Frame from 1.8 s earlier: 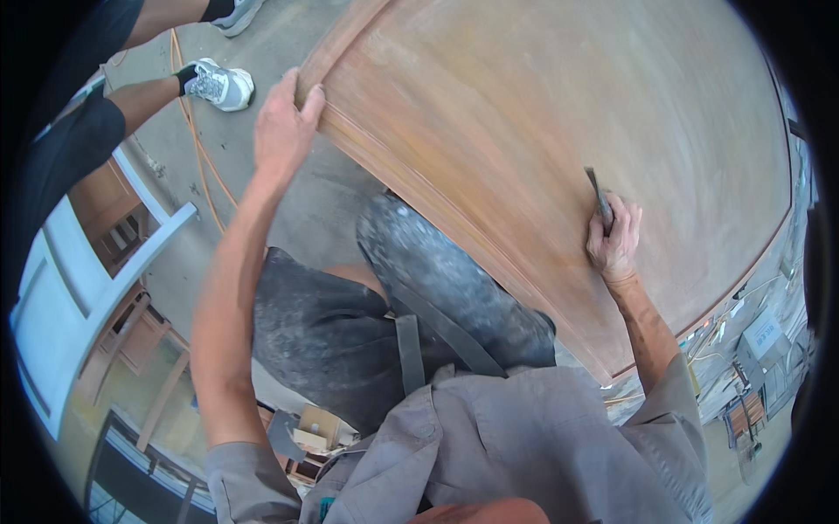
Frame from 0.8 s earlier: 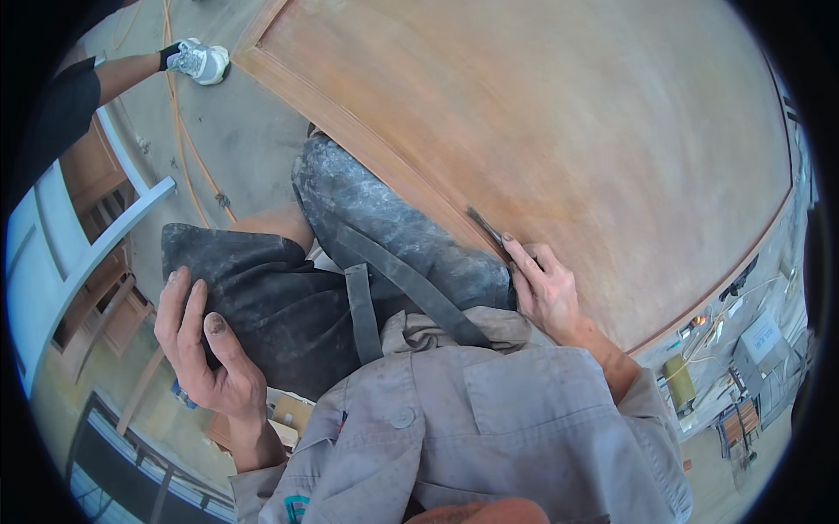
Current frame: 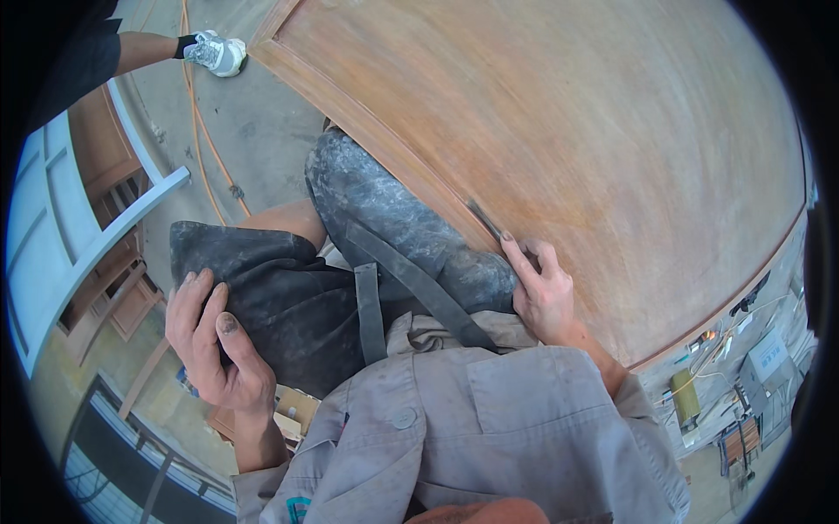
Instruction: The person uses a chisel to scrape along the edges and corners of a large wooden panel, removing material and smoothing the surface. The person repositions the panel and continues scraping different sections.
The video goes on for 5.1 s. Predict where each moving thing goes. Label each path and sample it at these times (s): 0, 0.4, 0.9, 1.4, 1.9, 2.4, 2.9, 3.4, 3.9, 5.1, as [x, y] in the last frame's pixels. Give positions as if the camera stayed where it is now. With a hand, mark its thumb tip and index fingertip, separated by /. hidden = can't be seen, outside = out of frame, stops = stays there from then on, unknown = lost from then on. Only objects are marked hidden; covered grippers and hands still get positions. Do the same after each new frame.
dark metal chisel: [497, 231] [494, 227] [481, 213] [418, 149] [416, 146] [420, 148] [408, 137] [400, 130] [393, 128] [367, 101]
left hand: [221, 315]/[219, 286] [225, 317]/[222, 287] [228, 328]/[225, 298] [240, 335]/[235, 310] [249, 354]/[245, 324] [248, 360]/[245, 338] [238, 376]/[235, 345] [236, 376]/[233, 346] [237, 378]/[232, 347] [246, 386]/[240, 354]
right hand: [526, 272]/[505, 237] [526, 269]/[502, 235] [510, 251]/[491, 219] [443, 181]/[427, 150] [441, 183]/[425, 149] [446, 184]/[429, 150] [436, 173]/[417, 139] [427, 165]/[409, 133] [420, 160]/[403, 127] [397, 134]/[377, 102]

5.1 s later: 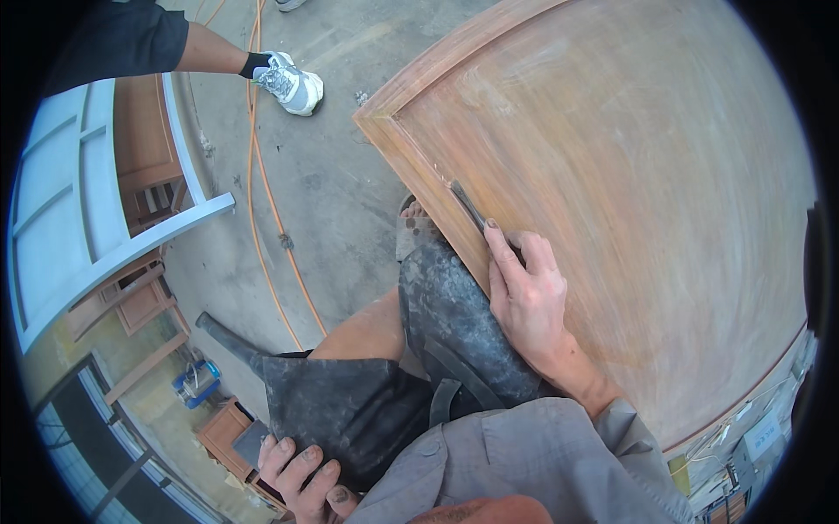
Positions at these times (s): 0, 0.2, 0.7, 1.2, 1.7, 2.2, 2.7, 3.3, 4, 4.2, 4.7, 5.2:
dark metal chisel: [480, 220] [491, 235] [468, 205] [466, 202] [449, 177] [444, 172] [430, 154] [451, 149] [525, 83] [541, 74] [490, 101] [593, 51]
left hand: [325, 490]/[323, 462] [326, 490]/[323, 464] [329, 494]/[324, 466] [327, 493]/[321, 465] [326, 493]/[320, 465] [329, 494]/[321, 466] [332, 493]/[326, 466] [346, 491]/[335, 462] [321, 467]/[308, 451] [333, 481]/[317, 461] [312, 473]/[298, 458] [314, 456]/[300, 441]
right hand: [501, 262]/[493, 228] [506, 270]/[500, 237] [490, 247]/[482, 212] [487, 242]/[479, 207] [470, 215]/[461, 180] [464, 212]/[456, 174] [446, 193]/[440, 157] [471, 180]/[466, 150] [533, 121]/[539, 90] [548, 113]/[553, 81] [497, 149]/[501, 110] [592, 80]/[597, 57]

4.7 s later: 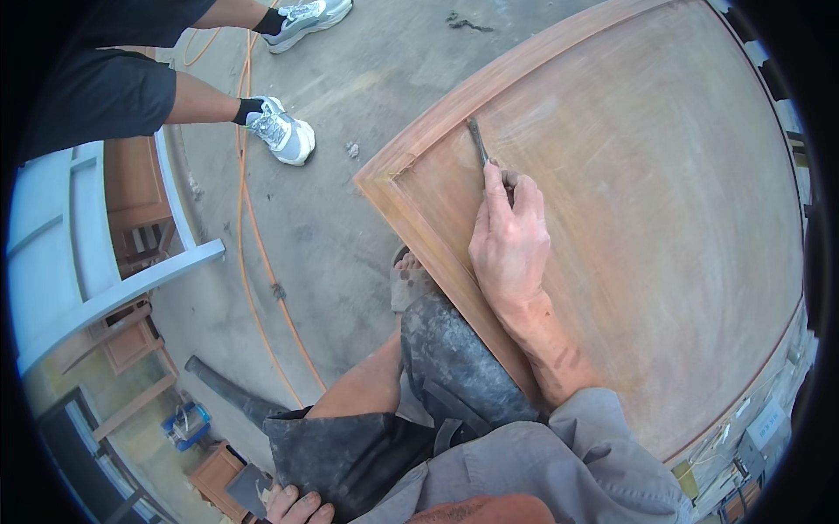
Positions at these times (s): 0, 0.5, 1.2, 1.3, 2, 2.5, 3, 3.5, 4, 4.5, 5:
dark metal chisel: [484, 156] [579, 100] [543, 112] [547, 112] [598, 77] [620, 75] [621, 61] [632, 57] [606, 70] [583, 81] [575, 87]
left hand: [323, 516]/[309, 503] [325, 500]/[310, 487] [311, 502]/[299, 481] [311, 503]/[302, 480] [304, 497]/[294, 480] [317, 497]/[310, 479] [307, 494]/[299, 474] [311, 487]/[307, 471] [311, 493]/[308, 476] [329, 503]/[324, 483] [325, 504]/[322, 484]
right hand: [491, 202]/[494, 165] [578, 128]/[583, 105] [558, 142]/[555, 115] [568, 139]/[566, 113] [600, 99]/[603, 81] [622, 91]/[624, 75] [623, 75]/[620, 63] [636, 70]/[632, 59] [615, 91]/[611, 72] [592, 106]/[591, 87] [582, 111]/[583, 90]

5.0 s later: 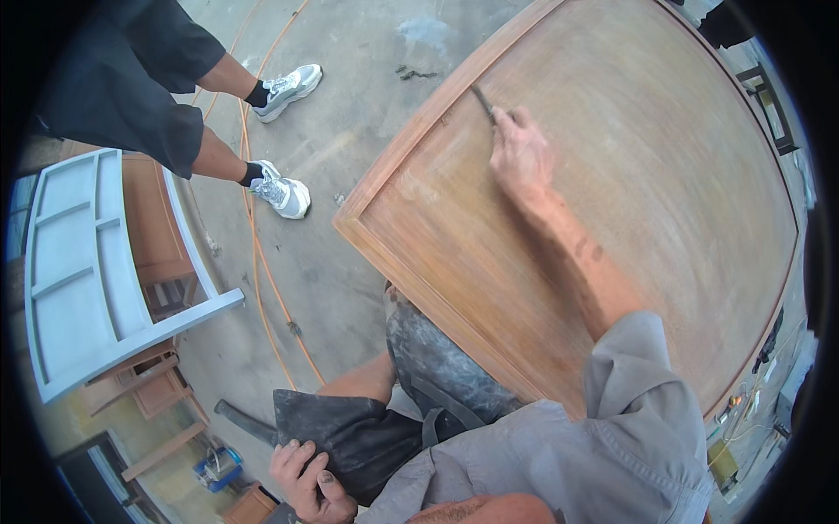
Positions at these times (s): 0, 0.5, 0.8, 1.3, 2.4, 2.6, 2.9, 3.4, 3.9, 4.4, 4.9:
dark metal chisel: [489, 111] [417, 190] [471, 132] [430, 176] [387, 235] [410, 208] [404, 171] [385, 190] [401, 198] [393, 186] [391, 184]
left hand: [320, 474]/[319, 458] [327, 475]/[324, 459] [327, 476]/[323, 460] [319, 482]/[319, 466] [338, 484]/[336, 470] [335, 479]/[332, 464] [337, 500]/[337, 486] [336, 508]/[328, 490] [328, 515]/[333, 502] [337, 507]/[327, 483] [335, 510]/[328, 490]
right hand: [499, 130]/[497, 111] [436, 209]/[433, 186] [474, 150]/[474, 131] [439, 205]/[439, 178] [406, 253]/[396, 231] [448, 212]/[424, 201] [438, 158]/[410, 162] [423, 170]/[391, 178] [437, 180]/[402, 189] [433, 169]/[397, 176] [429, 170]/[391, 177]

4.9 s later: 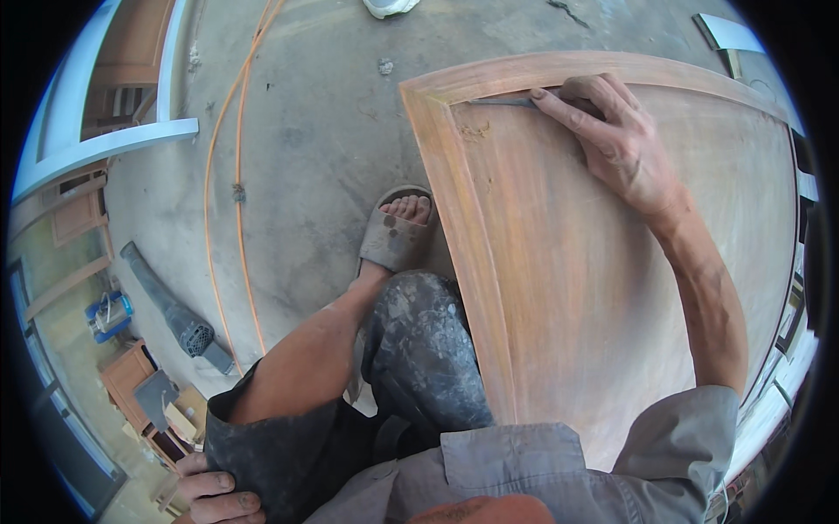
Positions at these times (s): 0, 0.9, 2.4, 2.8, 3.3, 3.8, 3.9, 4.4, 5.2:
dark metal chisel: [520, 102] [526, 108] [473, 150] [510, 185] [465, 141] [476, 176] [465, 159] [497, 174] [630, 115]
left hand: outside/[249, 514] outside/[242, 515] [246, 511]/[244, 493] outside/[258, 500] outside/[266, 495] [253, 513]/[261, 485] [253, 514]/[261, 488] [255, 510]/[261, 482] [239, 481]/[245, 465]
right hand: [578, 127]/[536, 97] [582, 134]/[541, 100] [481, 206]/[484, 160] [522, 237]/[525, 193] [466, 195]/[476, 152] [489, 217]/[491, 178] [479, 202]/[482, 162] [508, 215]/[517, 177] [620, 135]/[630, 115]

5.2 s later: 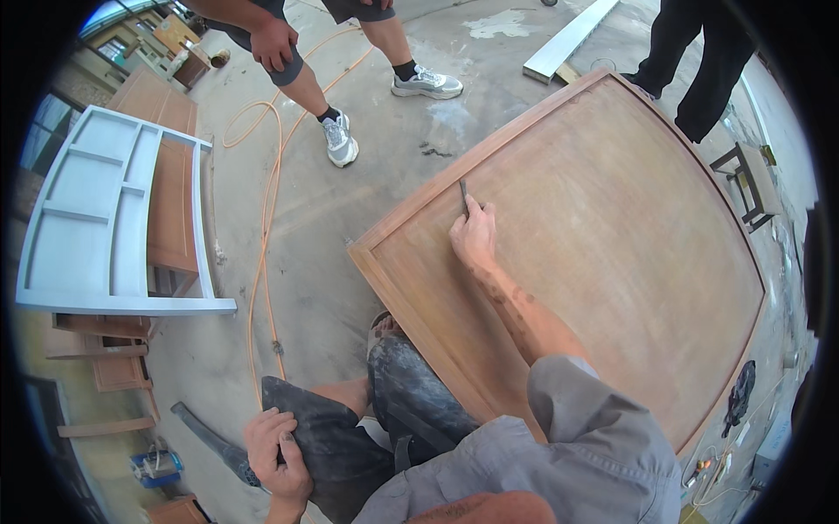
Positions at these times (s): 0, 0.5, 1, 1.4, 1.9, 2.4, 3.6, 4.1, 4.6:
dark metal chisel: [465, 200] [431, 236] [465, 277] [488, 260] [491, 265] [486, 266] [583, 245] [599, 266] [604, 259]
left hand: [286, 436]/[292, 426] [289, 432]/[295, 423] [295, 421]/[296, 415] [303, 403]/[302, 398] [300, 402]/[300, 395] [281, 409]/[287, 401] [378, 274]/[373, 237] [442, 214]/[436, 188] [456, 173]/[437, 173]
right hand: [465, 216]/[467, 200] [435, 254]/[430, 233] [472, 291]/[466, 272] [487, 274]/[485, 252] [490, 282]/[488, 256] [483, 285]/[484, 257] [591, 269]/[595, 235] [600, 283]/[603, 262] [602, 273]/[610, 263]

